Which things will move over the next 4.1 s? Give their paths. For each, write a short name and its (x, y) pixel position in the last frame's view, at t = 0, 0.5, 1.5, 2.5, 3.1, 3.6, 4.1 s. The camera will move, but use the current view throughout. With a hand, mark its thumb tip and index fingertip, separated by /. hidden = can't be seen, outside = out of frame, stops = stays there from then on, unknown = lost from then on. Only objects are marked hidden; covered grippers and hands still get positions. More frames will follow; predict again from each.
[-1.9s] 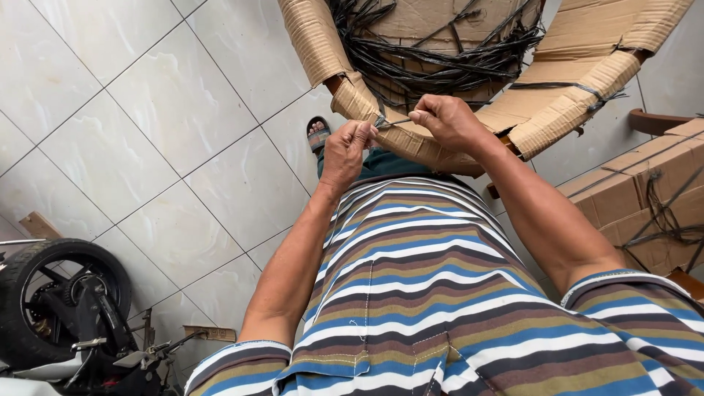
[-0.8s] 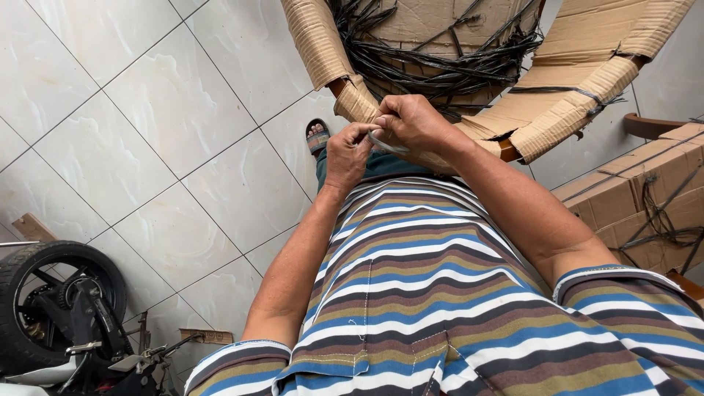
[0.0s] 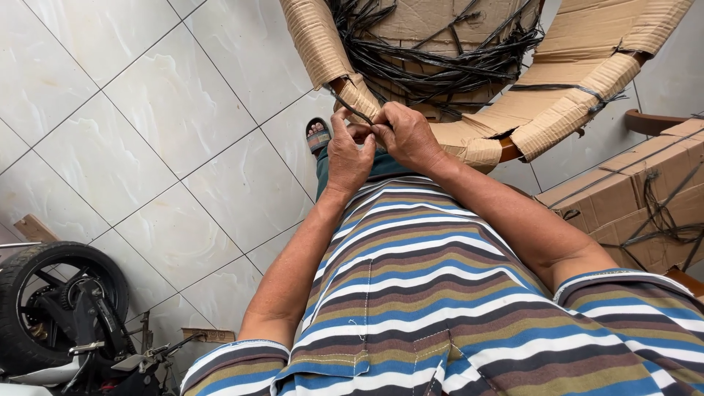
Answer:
left hand: (371, 138)/(353, 110) (371, 135)/(356, 125) (367, 135)/(362, 128) (372, 135)/(368, 134) (371, 138)/(369, 139) (370, 150)/(368, 152) (342, 180)/(337, 183)
right hand: (373, 126)/(377, 126) (371, 124)/(369, 125) (374, 132)/(376, 133) (372, 127)/(374, 132) (371, 128)/(371, 130) (373, 109)/(383, 111) (408, 126)/(425, 91)

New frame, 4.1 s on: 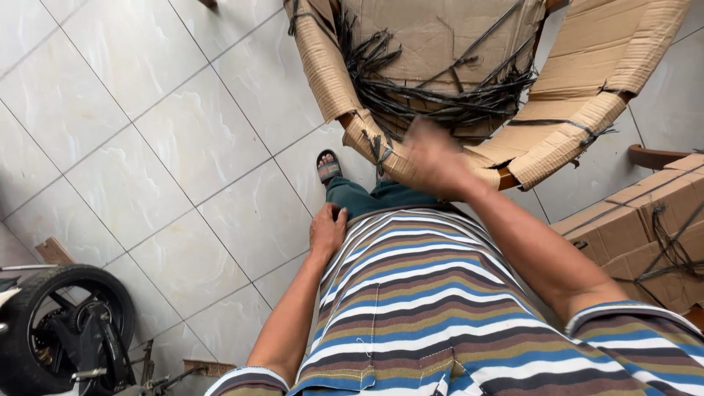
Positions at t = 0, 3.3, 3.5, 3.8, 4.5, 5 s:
cardboard-wrapped armchair: (449, 82) (428, 78) (438, 78) (479, 84) (434, 74) (420, 73)
right hand: (405, 159)/(421, 128) (440, 149)/(448, 148) (441, 158)/(450, 142) (516, 207)/(508, 198) (591, 223)/(578, 215) (633, 140)/(615, 137)

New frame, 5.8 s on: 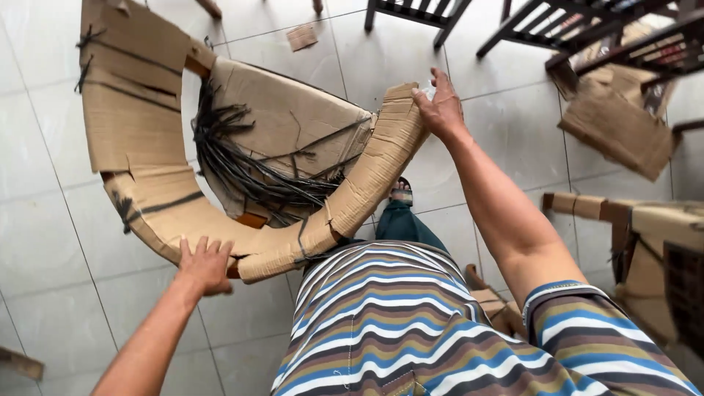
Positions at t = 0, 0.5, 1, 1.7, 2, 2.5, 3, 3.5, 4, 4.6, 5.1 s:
cardboard-wrapped armchair: (264, 160) (272, 164) (274, 164) (278, 172) (270, 163) stops
black plastic tie string: hidden hidden hidden hidden hidden hidden (271, 166) (298, 160) (363, 196) (382, 193) (374, 204)
left hand: (239, 283)/(235, 238) (380, 207)/(364, 182) (373, 212)/(366, 191) (373, 190)/(352, 188) (351, 181)/(333, 186) (339, 181)/(328, 185) (338, 185)/(330, 190) (311, 181)/(329, 174) (255, 187)/(275, 183) (276, 187)/(289, 182) (352, 179)/(356, 187)
right hand: (416, 91)/(431, 69) (417, 95)/(409, 91) (416, 98)/(409, 97) (363, 106)/(361, 98) (302, 174)/(294, 172) (291, 192)/(281, 184) (274, 167)/(273, 165) (304, 160)/(308, 167) (420, 189)/(427, 197) (465, 191)/(466, 190) (395, 211)/(384, 215)

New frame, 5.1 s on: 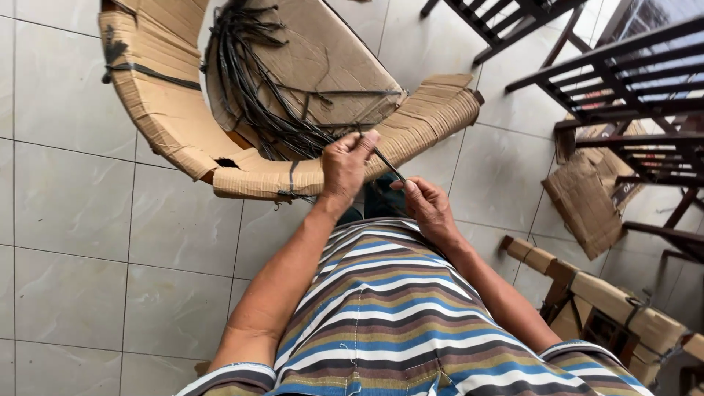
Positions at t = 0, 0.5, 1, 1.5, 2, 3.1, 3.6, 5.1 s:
black plastic tie string: (391, 167) (480, 225) (487, 205) hidden hidden (454, 128) (446, 131) (456, 122)
left hand: (381, 132)/(380, 143) (412, 121)/(403, 123) (412, 111)/(399, 118) (394, 118)/(394, 127) (399, 111)/(398, 115) (430, 104)/(430, 108) (443, 123)/(450, 122) (448, 112)/(439, 126)
right hand: (408, 182)/(394, 183) (506, 200)/(496, 199) (495, 202)/(487, 204) (420, 147)/(415, 153) (411, 141)/(409, 149) (468, 144)/(459, 154) (461, 139)/(459, 149) (492, 116)/(483, 124)

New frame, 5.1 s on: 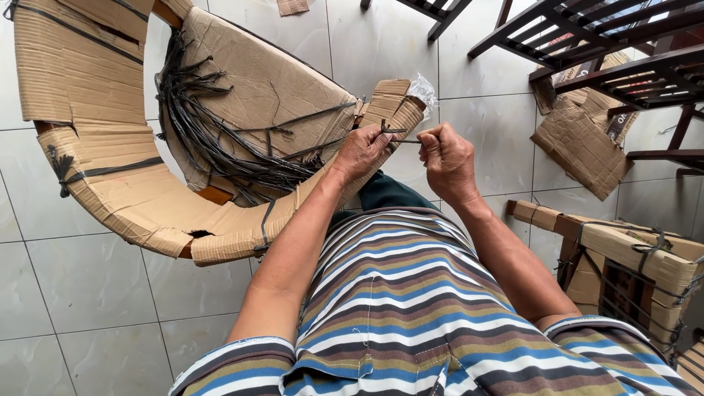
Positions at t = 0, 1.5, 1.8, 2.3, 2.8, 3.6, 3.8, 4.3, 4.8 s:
black plastic tie string: (398, 140) (385, 126) (384, 128) (383, 146) (390, 143) (374, 135) (378, 138) (387, 142) (402, 145)
left hand: (390, 129)/(388, 143) (393, 113)/(383, 130) (393, 111)/(383, 127) (382, 151)/(381, 139) (387, 140)/(381, 144) (354, 126)/(357, 141) (387, 153)/(371, 129) (377, 139)/(367, 149) (388, 119)/(387, 137)
right hand: (427, 131)/(422, 139) (384, 139)/(391, 132) (383, 139)/(389, 145) (384, 143)/(380, 146) (385, 139)/(386, 143) (385, 137)/(385, 146) (383, 136)/(384, 145) (404, 138)/(406, 146) (425, 155)/(425, 169)

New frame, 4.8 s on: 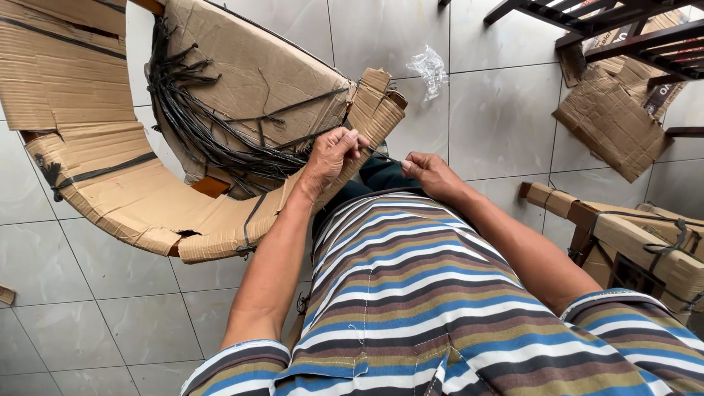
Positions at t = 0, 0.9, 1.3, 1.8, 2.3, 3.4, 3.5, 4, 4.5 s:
black plastic tie string: (376, 153) (352, 127) (351, 128) (348, 128) (350, 127) (355, 134) (359, 134) (358, 139) (359, 143)
left hand: (358, 128)/(357, 147) (366, 138)/(365, 143) (367, 135)/(365, 139) (364, 129)/(362, 135) (353, 129)/(350, 124) (355, 147)/(348, 124) (355, 147)/(349, 124) (355, 148)/(353, 146) (365, 152)/(358, 150)
right hand: (403, 162)/(403, 175) (370, 117)/(360, 99) (369, 135)/(363, 135) (365, 135)/(363, 138) (363, 134)/(361, 137) (367, 141)/(368, 143) (366, 142)/(368, 145) stops

